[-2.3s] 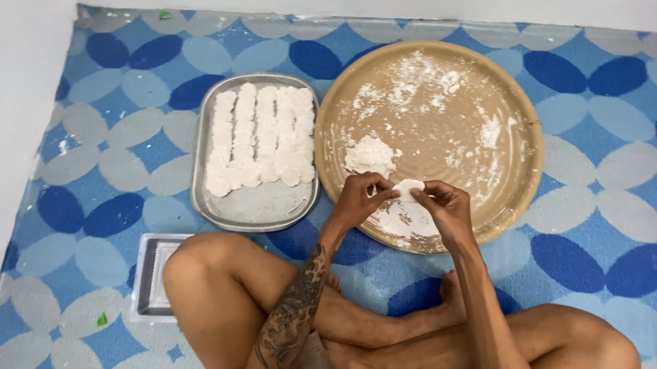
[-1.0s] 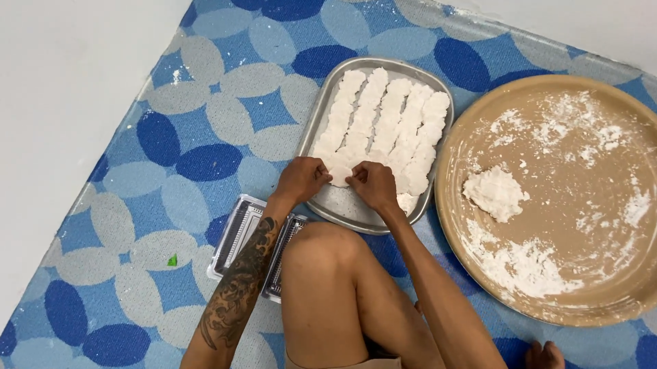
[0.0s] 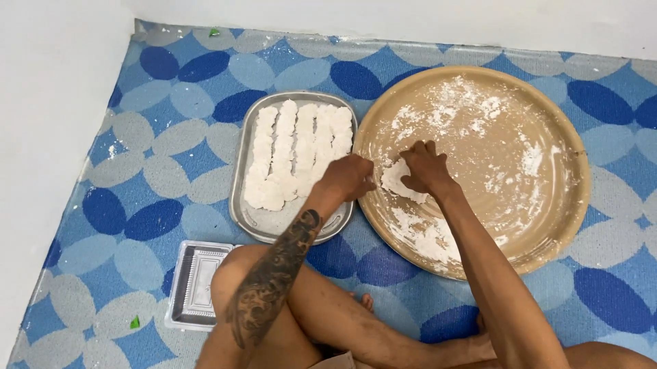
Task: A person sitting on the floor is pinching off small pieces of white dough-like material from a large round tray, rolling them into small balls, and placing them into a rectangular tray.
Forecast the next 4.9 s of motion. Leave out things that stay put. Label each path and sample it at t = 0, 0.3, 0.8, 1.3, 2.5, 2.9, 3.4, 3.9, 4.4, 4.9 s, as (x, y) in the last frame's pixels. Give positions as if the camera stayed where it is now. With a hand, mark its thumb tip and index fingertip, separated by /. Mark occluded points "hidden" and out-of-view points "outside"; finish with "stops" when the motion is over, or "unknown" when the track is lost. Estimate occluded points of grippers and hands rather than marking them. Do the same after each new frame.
large white dough lump: (402, 179) (407, 184) (407, 193) (408, 197) (414, 198) (415, 197) (416, 190) stops
small white dough piece: hidden hidden hidden (405, 183) (414, 176) (417, 173) (431, 159) (421, 157) (416, 169) (418, 176)
left hand: (372, 186)/(367, 180) (383, 193)/(378, 184) (396, 197)/(390, 185) (396, 198)/(391, 187) (398, 199)/(394, 189) (398, 198)/(395, 188) (400, 197)/(398, 186) (402, 191)/(396, 170) (406, 177)/(406, 165) (409, 184)/(409, 174)
right hand: (405, 181)/(404, 158) (404, 184)/(404, 159) (405, 192)/(402, 177) (409, 191)/(405, 183) (413, 188)/(415, 174) (420, 184)/(418, 171) (426, 169)/(432, 158) (421, 162)/(427, 154) (417, 172)/(423, 164) (412, 182)/(418, 174)

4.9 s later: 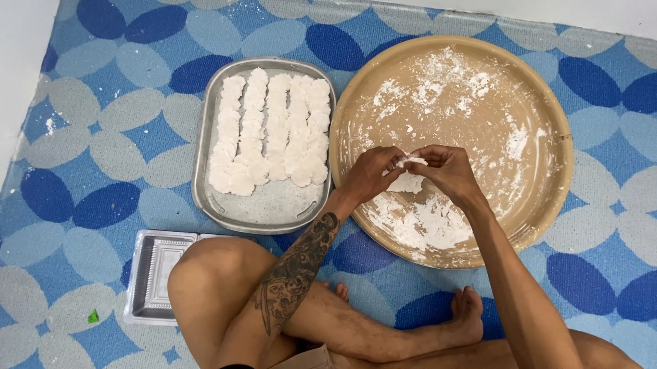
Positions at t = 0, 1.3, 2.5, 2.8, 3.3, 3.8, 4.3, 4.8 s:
large white dough lump: (403, 178) (396, 156) (389, 153) stops
small white dough piece: (412, 162) (439, 184) (434, 176) (424, 176) stops
left hand: (401, 171)/(402, 159) (385, 174)/(398, 151) (431, 180)/(428, 174) (426, 186)/(418, 173) (419, 183)/(412, 182) (412, 177)/(409, 182) (408, 177)/(406, 178) (412, 177)/(422, 173)
right hand: (406, 169)/(412, 160) (443, 186)/(439, 185) (435, 187)/(438, 171) (429, 185)/(431, 173) (427, 183)/(422, 179) (428, 182)/(420, 178) (421, 182)/(417, 180) (418, 184)/(423, 172)

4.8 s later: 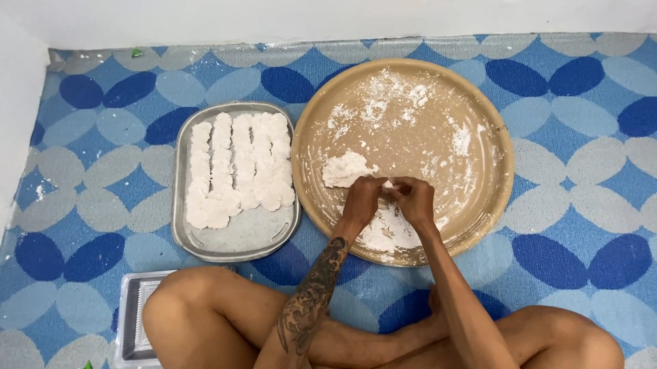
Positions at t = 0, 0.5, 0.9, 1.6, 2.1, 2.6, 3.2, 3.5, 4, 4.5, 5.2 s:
left hand: (379, 187)/(388, 182) (379, 192)/(389, 187) (375, 200)/(381, 182) (374, 194)/(381, 188) (370, 201)/(377, 179) (374, 200)/(378, 181) (373, 194)/(377, 181) (373, 195)/(377, 180) (379, 199)/(383, 190) (380, 199)/(381, 192) (374, 196)/(378, 183)
right hand: (388, 193)/(391, 182) (384, 186)/(383, 185) (384, 195)/(384, 181) (385, 184)/(384, 187) (396, 199)/(395, 189) (393, 199)/(394, 191) (393, 194)/(386, 189) (390, 196)/(387, 196) (390, 200)/(387, 190) (384, 199)/(386, 195) (394, 200)/(392, 189)

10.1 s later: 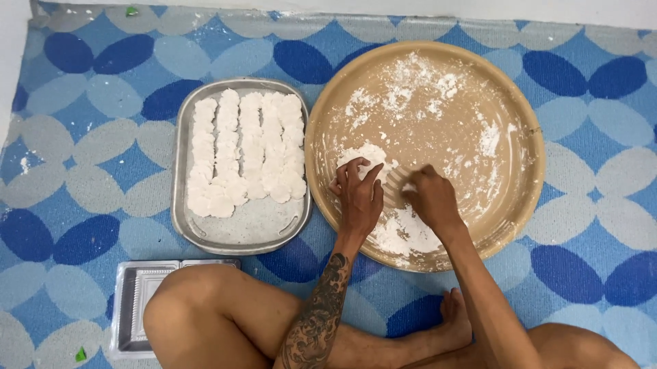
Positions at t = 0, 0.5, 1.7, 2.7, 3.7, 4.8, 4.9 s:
small white dough piece: (408, 189) (403, 193) (402, 191) (394, 183) (410, 190) (403, 185) (404, 189)
left hand: (377, 182)/(382, 169) (379, 181)/(384, 168) (381, 185)/(387, 174) (379, 186)/(385, 175) (380, 184)/(383, 171) (388, 195)/(393, 182) (389, 197)/(394, 184)
right hand: (406, 196)/(410, 184) (401, 200)/(403, 189) (407, 198)/(399, 190) (393, 191)/(392, 180) (417, 195)/(412, 187) (406, 193)/(410, 184) (407, 192)/(406, 185)

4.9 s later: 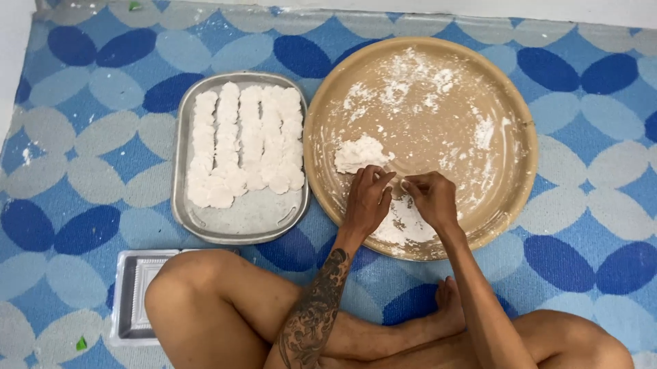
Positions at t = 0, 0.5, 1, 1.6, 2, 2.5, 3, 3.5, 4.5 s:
left hand: (389, 191)/(395, 177) (384, 186)/(391, 177) (385, 171)/(386, 170) (388, 196)/(396, 174) (384, 194)/(393, 174) (387, 198)/(391, 171) (392, 196)/(388, 172) stops
right hand: (407, 185)/(406, 179) (400, 177)/(397, 175) (399, 179)/(396, 169) (398, 181)/(396, 177) (395, 184)/(396, 179) (407, 194)/(400, 183) (410, 199)/(396, 179) (410, 202)/(400, 178) (412, 190)/(395, 171)

